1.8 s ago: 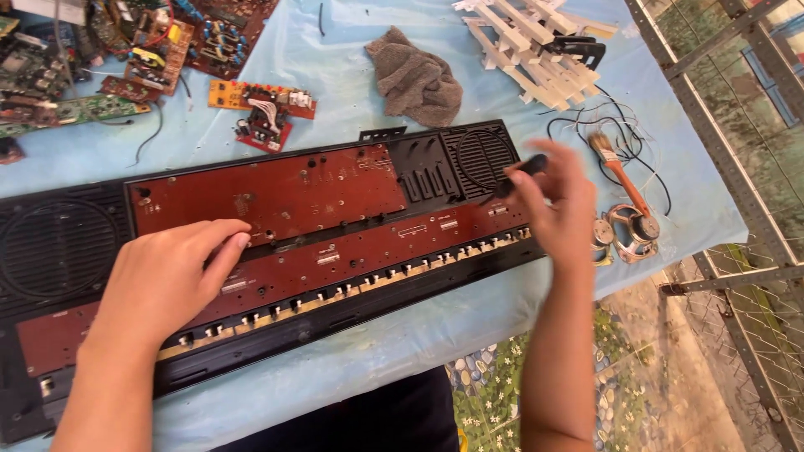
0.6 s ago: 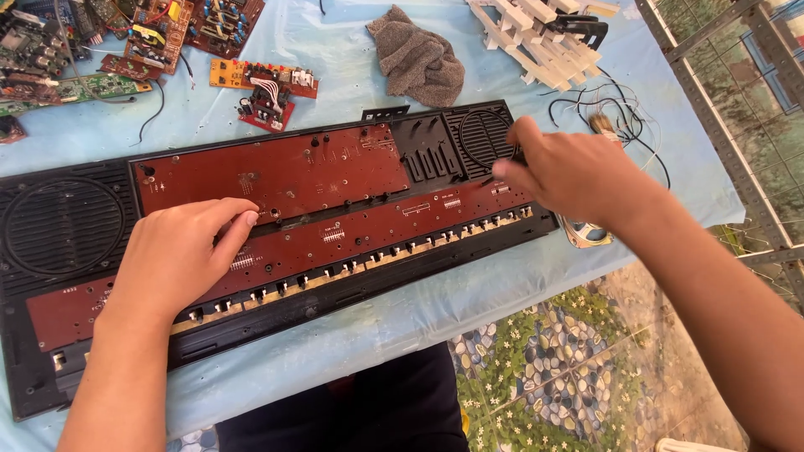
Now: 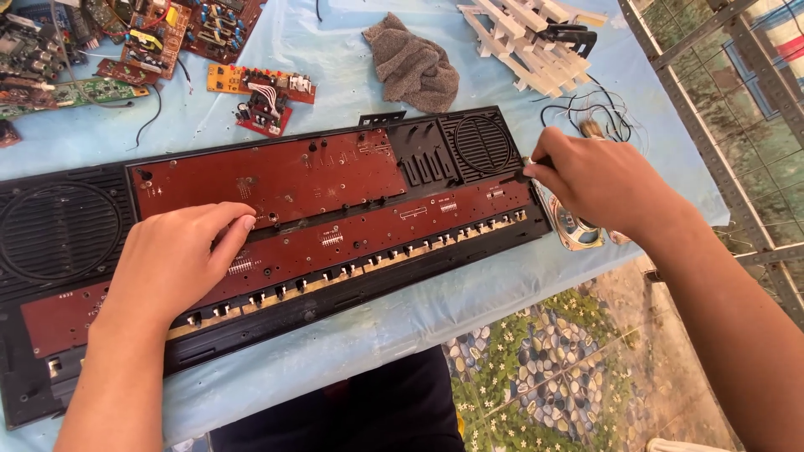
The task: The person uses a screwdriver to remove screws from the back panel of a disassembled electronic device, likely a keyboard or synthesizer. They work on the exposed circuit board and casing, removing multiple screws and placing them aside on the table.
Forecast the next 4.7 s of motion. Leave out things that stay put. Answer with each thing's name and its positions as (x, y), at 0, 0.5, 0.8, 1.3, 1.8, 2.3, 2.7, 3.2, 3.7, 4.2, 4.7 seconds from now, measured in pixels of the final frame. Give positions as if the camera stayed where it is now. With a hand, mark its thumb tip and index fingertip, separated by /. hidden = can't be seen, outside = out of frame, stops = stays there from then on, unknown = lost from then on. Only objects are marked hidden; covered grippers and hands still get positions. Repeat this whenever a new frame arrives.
black-handled screwdriver: (530, 169) (531, 176) (530, 183) (532, 184) (542, 173) (541, 181) (553, 188) (554, 188) (554, 183) (545, 191) (524, 196)
left hand: (243, 222)/(246, 220) (244, 222)/(249, 217) (242, 222)/(249, 218) (174, 205)/(200, 178) (237, 210)/(229, 204) (239, 211)/(230, 205) stops
right hand: (530, 168)/(552, 165) (529, 174)/(545, 166) (531, 191)/(547, 180) (533, 195)/(545, 181) (546, 175)/(562, 166) (534, 194)/(554, 170) (557, 195)/(570, 187) (558, 192)/(576, 189) (560, 185)/(584, 180) (550, 184)/(585, 189) (527, 200)/(553, 194)

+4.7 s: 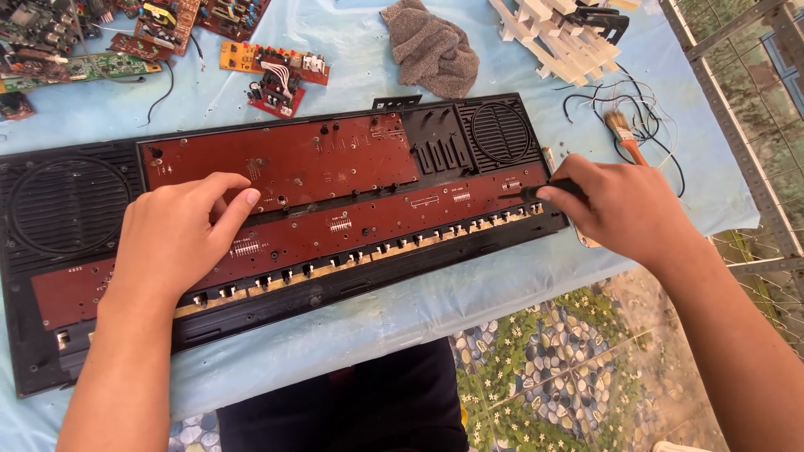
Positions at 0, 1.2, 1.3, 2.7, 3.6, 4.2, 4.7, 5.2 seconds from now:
black-handled screwdriver: (543, 191) (518, 188) (517, 192) (364, 231) (402, 219) (422, 209) (446, 207) (473, 202)
right hand: (546, 195)/(573, 189) (512, 202)/(536, 180) (517, 199)/(547, 184) (355, 235)/(399, 230) (406, 227)/(422, 204) (428, 218)/(443, 197) (453, 213)/(467, 196) (480, 208)/(496, 191)

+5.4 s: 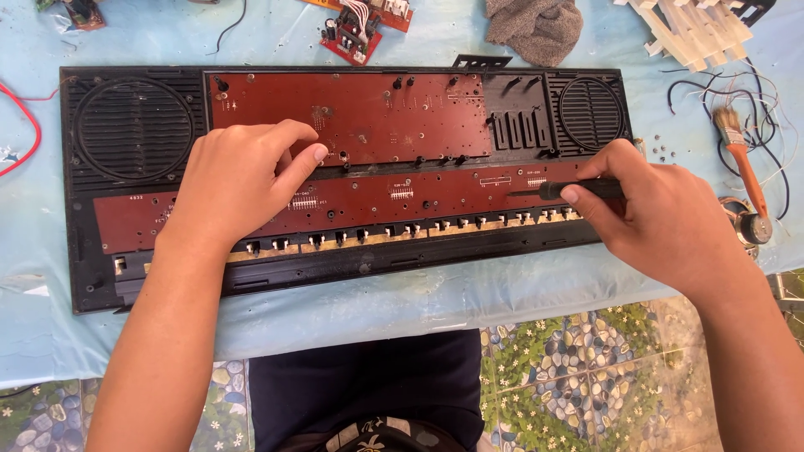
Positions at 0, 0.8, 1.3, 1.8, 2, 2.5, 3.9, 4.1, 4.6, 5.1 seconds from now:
black-handled screwdriver: (565, 190) (620, 190) (643, 186) (665, 185) (673, 182) (680, 181) (674, 163) (673, 162) (669, 167) (674, 160)
right hand: (575, 196)/(595, 182) (632, 190)/(656, 191) (654, 188)/(680, 182) (676, 181)/(698, 182) (684, 179)/(707, 177) (690, 176)/(717, 176) (682, 161)/(714, 158) (679, 161)/(709, 157) (680, 181)/(701, 149) (688, 162)/(724, 150)

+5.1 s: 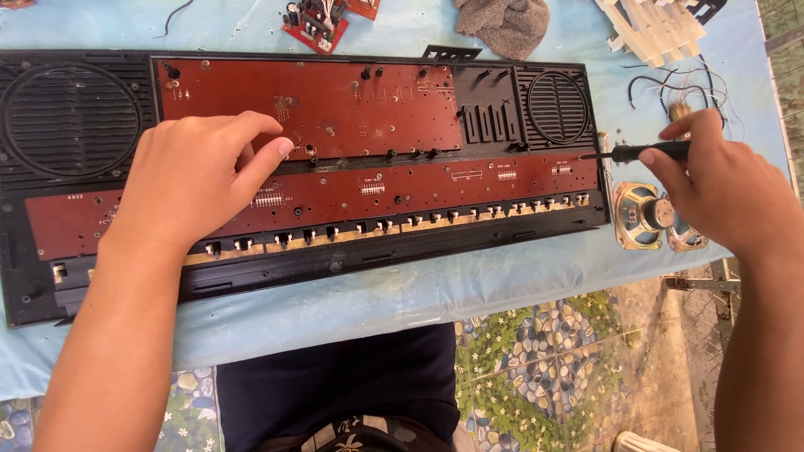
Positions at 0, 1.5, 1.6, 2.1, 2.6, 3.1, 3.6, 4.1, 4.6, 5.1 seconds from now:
black-handled screwdriver: (637, 152) (635, 154) (629, 151) (638, 149) (632, 149) (660, 54) (418, 41) (417, 66) (400, 100) (392, 117)
left hand: (279, 145)/(273, 136) (284, 145)/(278, 137) (286, 146)/(278, 139) (283, 147)/(276, 138) (283, 146)/(276, 136) (250, 104)/(256, 108) (308, 52)/(247, 121) (321, 45)/(340, 32) (316, 107)/(333, 121) (348, 124)/(343, 127)
right hand: (650, 154)/(682, 142) (639, 148)/(679, 160) (635, 160)/(656, 154) (641, 133)/(678, 165) (631, 149)/(655, 150) (709, 16)/(701, 59) (439, 44)/(427, 48) (446, 63)/(433, 61) (423, 94)/(439, 78) (411, 98)/(406, 88)

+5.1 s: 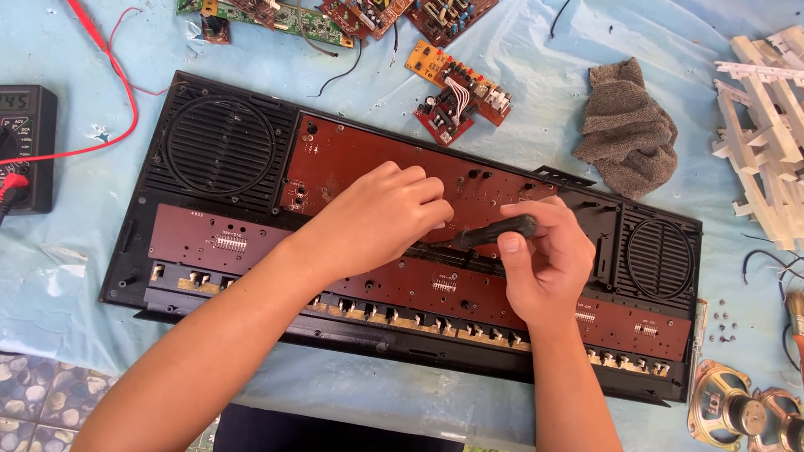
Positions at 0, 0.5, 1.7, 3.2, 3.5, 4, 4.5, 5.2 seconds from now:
black-handled screwdriver: (484, 235) (477, 238) (464, 253) (464, 292) (462, 292) (470, 275) (473, 287) (468, 284)
left hand: (438, 220)/(432, 220) (443, 225)/(440, 225) (437, 219)/(452, 225) (404, 198)/(421, 204) stops
right hand: (510, 228)/(507, 211) (481, 235)/(493, 213) (456, 258)/(472, 227) (452, 297)/(448, 282) (456, 301)/(449, 283) (475, 281)/(471, 274) (469, 301)/(470, 283) (461, 295)/(466, 281)

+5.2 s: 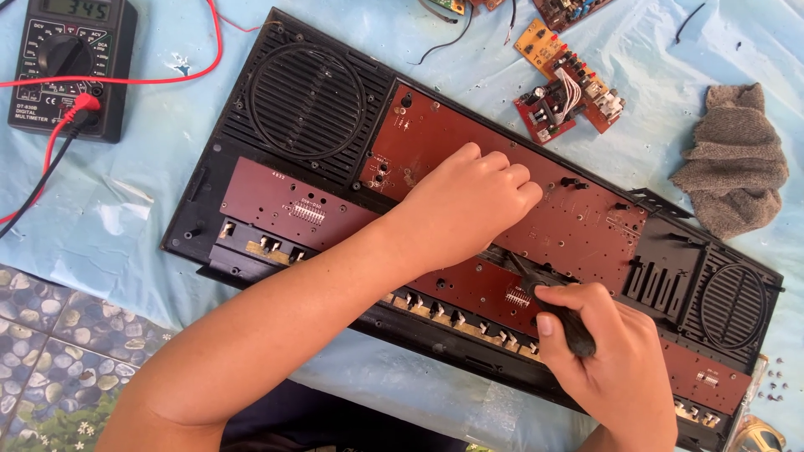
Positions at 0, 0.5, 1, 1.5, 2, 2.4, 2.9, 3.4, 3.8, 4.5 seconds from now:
black-handled screwdriver: (550, 303) (547, 306) (625, 279) (651, 226) (664, 232) (667, 236) (665, 235) (659, 235) (668, 239) (660, 247)
left hand: (486, 199)/(510, 205) (486, 196)/(508, 205) (480, 196)/(507, 205) (505, 226)/(516, 242) (489, 230)/(512, 249) (484, 240)/(506, 252) (485, 253)/(509, 253) (479, 265)/(504, 252) (585, 191)/(602, 200) (591, 192)/(530, 206)
right hand: (544, 315)/(544, 298) (540, 331)/(546, 301) (642, 305)/(646, 278) (673, 253)/(663, 232) (686, 264)/(672, 237) (689, 267)/(676, 238) (686, 267)/(674, 239) (687, 268)/(672, 240) (694, 276)/(681, 245) (689, 286)/(677, 257)

